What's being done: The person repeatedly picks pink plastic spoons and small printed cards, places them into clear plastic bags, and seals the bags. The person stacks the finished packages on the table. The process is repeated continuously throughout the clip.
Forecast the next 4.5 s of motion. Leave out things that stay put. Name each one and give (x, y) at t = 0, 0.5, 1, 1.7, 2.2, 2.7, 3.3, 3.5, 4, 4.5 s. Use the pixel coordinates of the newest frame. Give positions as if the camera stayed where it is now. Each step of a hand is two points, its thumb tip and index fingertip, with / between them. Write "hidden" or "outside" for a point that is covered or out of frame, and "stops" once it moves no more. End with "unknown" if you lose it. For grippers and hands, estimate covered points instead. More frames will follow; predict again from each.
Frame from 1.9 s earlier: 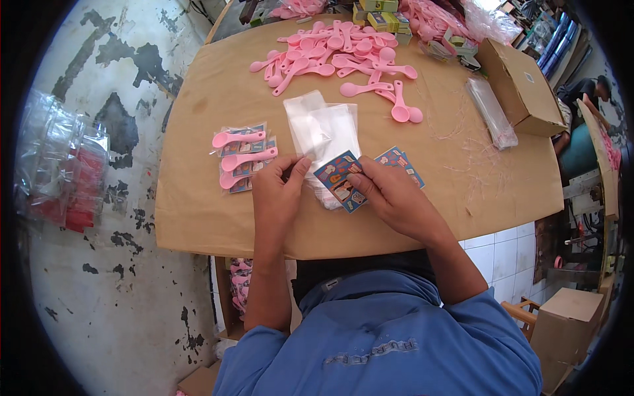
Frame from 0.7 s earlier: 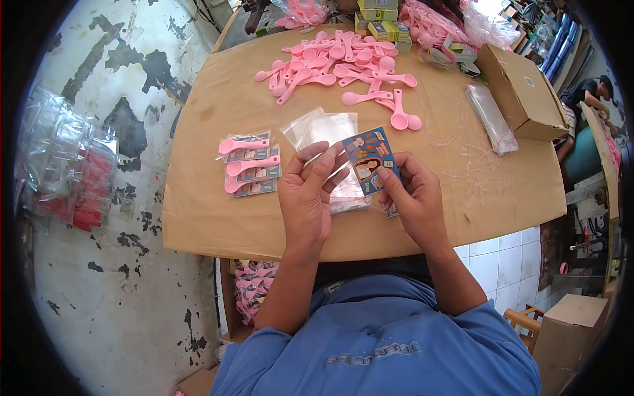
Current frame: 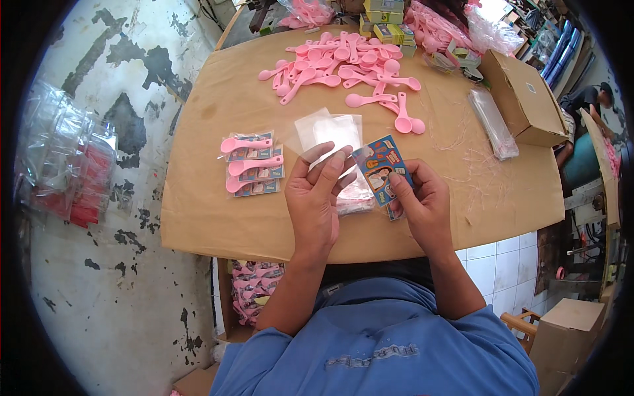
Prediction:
blue printed card: (383, 169) (398, 164) (406, 156) (399, 156) (393, 176) (378, 174) (367, 172) (365, 188) (346, 184) (302, 183)
clear plastic bag: (317, 147) (323, 143) (330, 146) (332, 148) (337, 147) (346, 157) (367, 175) (371, 193) (356, 189) (312, 189)
left hand: (338, 159)/(330, 144) (342, 160)/(328, 138) (346, 162)/(339, 142) (344, 161)/(338, 144) (347, 160)/(342, 141) (360, 168)/(355, 147) (365, 171)/(358, 142) (354, 163)/(339, 123) (352, 165)/(347, 131) (272, 160)/(284, 140)
right hand: (394, 176)/(390, 176) (411, 170)/(418, 146) (414, 171)/(413, 157) (410, 173)/(408, 156) (407, 187)/(407, 166) (401, 187)/(399, 167) (389, 185)/(385, 181) (386, 195)/(385, 191) (378, 194)/(390, 183) (426, 117)/(412, 104)

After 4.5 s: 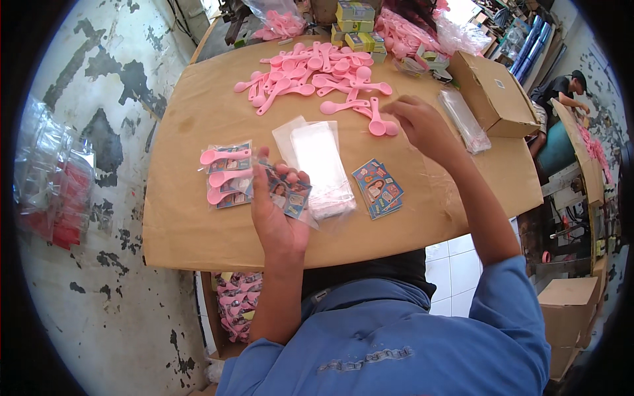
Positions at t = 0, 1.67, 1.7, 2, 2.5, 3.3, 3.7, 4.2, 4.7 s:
blue printed card: (283, 191) (260, 182) (260, 182) (280, 178) (318, 185) (346, 196) (362, 205) (362, 216) (369, 218)
clear plastic bag: (293, 196) (270, 183) (270, 184) (288, 181) (326, 188) (361, 215) (362, 190) (363, 203) (370, 200)
pink plastic spoon: (375, 118) (361, 188) (361, 189) (343, 189) (317, 181) (346, 189) (366, 173) (368, 189) (379, 197)
left hand: (253, 169)/(263, 150) (232, 173)/(242, 146) (232, 173)/(241, 146) (256, 168)/(265, 140) (299, 167)/(313, 145) (333, 167)/(354, 155) (361, 182)/(359, 156) (370, 193)/(353, 153) (374, 204)/(363, 163)
right hand: (397, 120)/(384, 109) (397, 193)/(396, 187) (398, 194)/(397, 188) (381, 197)/(379, 190) (356, 201)/(364, 181) (367, 208)/(353, 193) (372, 192)/(372, 154) (384, 163)/(386, 143) (390, 158)/(393, 148)

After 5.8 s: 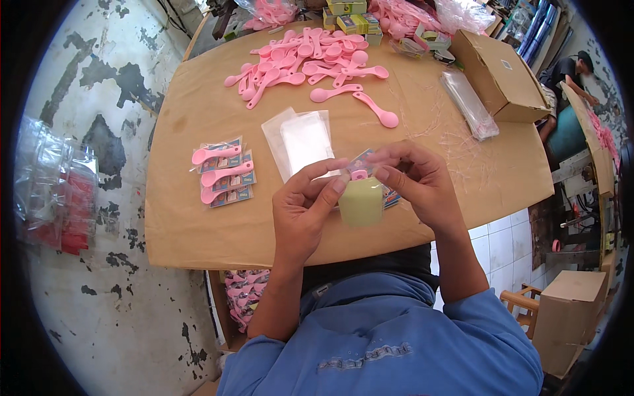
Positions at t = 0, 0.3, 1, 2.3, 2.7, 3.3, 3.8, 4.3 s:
blue printed card: (362, 202) (367, 206) (362, 205) (235, 162) stops
clear plastic bag: (362, 196) (369, 203) (362, 201) (235, 162) stops
pink plastic spoon: (360, 176) (365, 182) (360, 179) (223, 163) stops
blue printed card: (366, 161) (366, 161) (366, 161) (387, 153) (316, 176) (343, 175) (337, 179) (346, 184)
clear plastic bag: hidden hidden hidden (276, 150) (270, 140) (264, 146) (278, 151) (301, 154)
left hand: (340, 181)/(346, 164) (336, 188)/(342, 184) (344, 187)/(326, 144) (285, 173)/(282, 179) (278, 172)/(279, 175) (273, 162)/(272, 153) (297, 162)/(295, 150) (320, 163)/(316, 148)
right hand: (379, 172)/(373, 164) (391, 182)/(380, 184) (380, 185)/(381, 151) (392, 157)/(402, 160) (333, 175)/(341, 176) (353, 184)/(352, 176) (347, 187)/(346, 183) (355, 192)/(352, 187)

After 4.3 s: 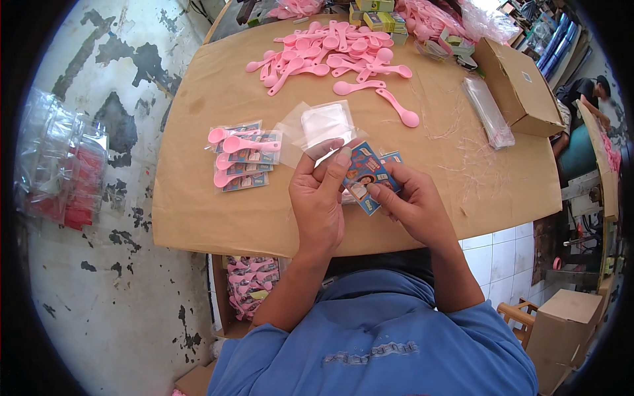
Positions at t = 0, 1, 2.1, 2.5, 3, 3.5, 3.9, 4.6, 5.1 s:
blue printed card: (367, 177) (345, 177) (270, 183) (269, 183) (269, 180) (257, 167) (271, 163) (319, 165) (314, 160)
clear plastic bag: (322, 144) (354, 179) (283, 191) (283, 190) (285, 186) (272, 169) (285, 166) (332, 174) (329, 175)
pink plastic spoon: (399, 108) (399, 108) (399, 108) (399, 108) (404, 98) (434, 115) (353, 176) (312, 162) (307, 154)
left hand: (341, 155)/(337, 140) (328, 155)/(300, 114) (250, 167)/(252, 144) (249, 169)/(255, 146) (252, 166)/(258, 144) (231, 156)/(237, 128) (239, 155)/(248, 123) (299, 149)/(312, 124) (293, 135)/(313, 118)
right hand: (373, 187)/(369, 182) (369, 184)/(368, 174) (443, 126)/(425, 115) (396, 84)/(400, 73) (415, 84)/(411, 66) (456, 124)/(458, 121) (399, 182)/(400, 175) (355, 191)/(373, 158) (453, 152)/(444, 150)

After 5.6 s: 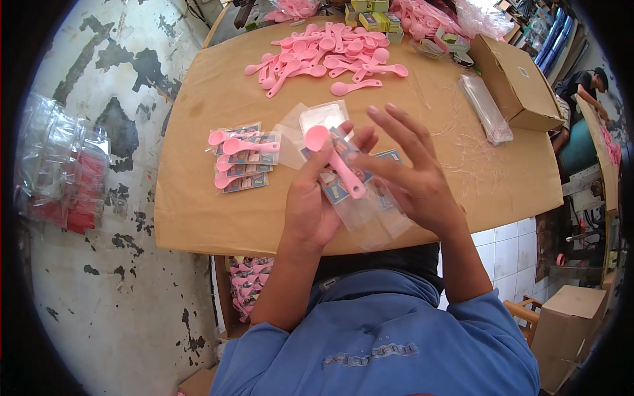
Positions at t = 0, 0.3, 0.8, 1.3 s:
blue printed card: (339, 168) (369, 177) (363, 186) (372, 202)
clear plastic bag: (355, 190) (394, 182) (366, 167) (375, 184)
pink plastic spoon: (335, 161) (368, 170) (365, 157) (381, 171)
left hand: (321, 139)/(346, 124) (314, 147)/(336, 127) (369, 164)/(366, 139) (383, 179)/(362, 131)
right hand: (384, 168)/(365, 150) (376, 179)/(370, 151) (404, 164)/(405, 130) (423, 147)/(424, 141)

